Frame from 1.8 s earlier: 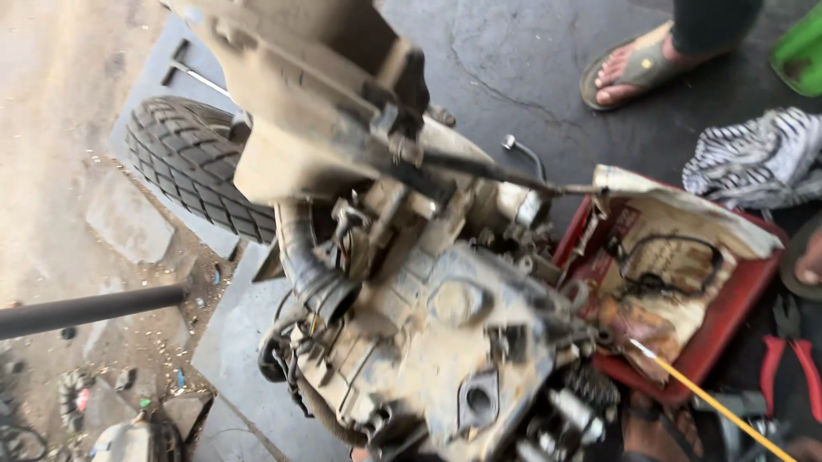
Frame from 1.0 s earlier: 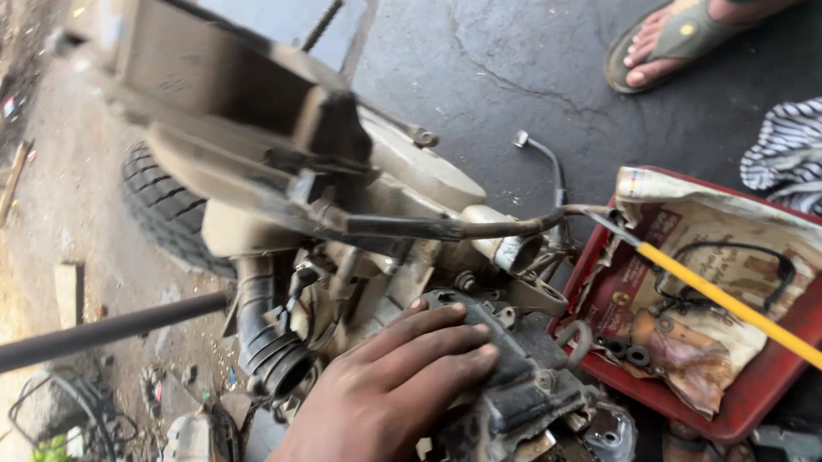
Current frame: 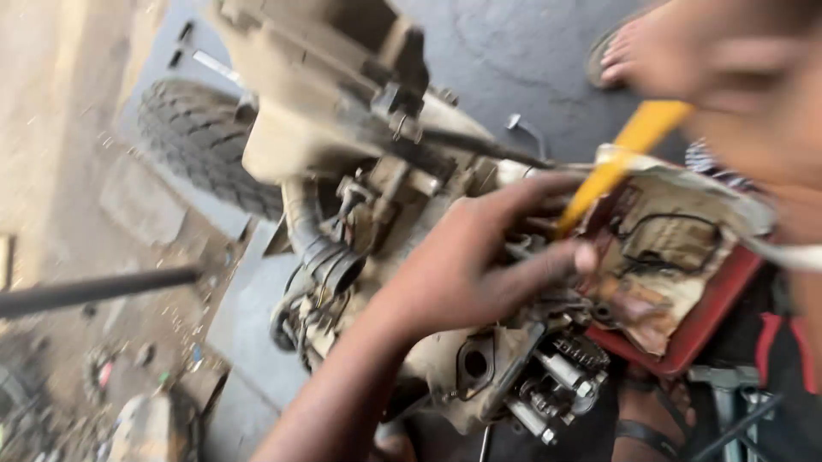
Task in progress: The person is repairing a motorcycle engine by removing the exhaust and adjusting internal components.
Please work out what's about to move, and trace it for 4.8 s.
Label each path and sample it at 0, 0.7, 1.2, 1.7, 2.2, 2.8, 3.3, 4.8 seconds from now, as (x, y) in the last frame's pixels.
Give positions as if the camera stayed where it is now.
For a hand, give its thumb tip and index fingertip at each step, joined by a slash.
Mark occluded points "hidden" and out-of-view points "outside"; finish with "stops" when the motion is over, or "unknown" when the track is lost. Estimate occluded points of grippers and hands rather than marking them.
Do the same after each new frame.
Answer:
green-handled screwdriver with yellow shaft: (625, 151) outside (111, 133) (439, 292) (365, 198) (269, 75) hidden (477, 153)
dusty scooter engine assembly with rear wheel: (392, 218) (347, 236) stops
left hand: (589, 283)/(585, 193) (515, 266)/(530, 249) (501, 271)/(508, 230) (499, 275)/(516, 257) (495, 274)/(512, 261) (481, 257)/(493, 237) (472, 286)/(469, 254) (536, 264)/(513, 245)
right hand: outside/(662, 31) (167, 83)/outside (39, 232)/outside unknown

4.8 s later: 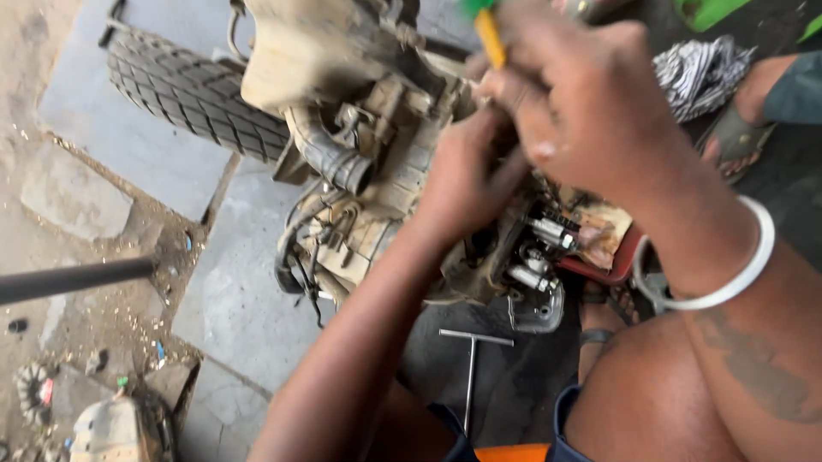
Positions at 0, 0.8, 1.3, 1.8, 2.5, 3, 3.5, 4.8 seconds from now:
green-handled screwdriver with yellow shaft: (489, 36) (465, 37) (454, 23) (459, 37) (469, 60) (423, 17) (399, 59) (419, 33)
left hand: (529, 157)/(509, 145) (515, 158)/(512, 142) (502, 170)/(509, 145) (526, 135)/(534, 120) (537, 140)/(547, 126) (507, 147)/(508, 138) (492, 164)/(492, 133) (505, 153)/(495, 138)
right hand: (489, 72)/(492, 52) (490, 74)/(502, 34) (416, 67)/(413, 20) (340, 1)/(352, 14) outside (481, 80)/(482, 12) (445, 125)/(453, 52) (486, 96)/(483, 25)

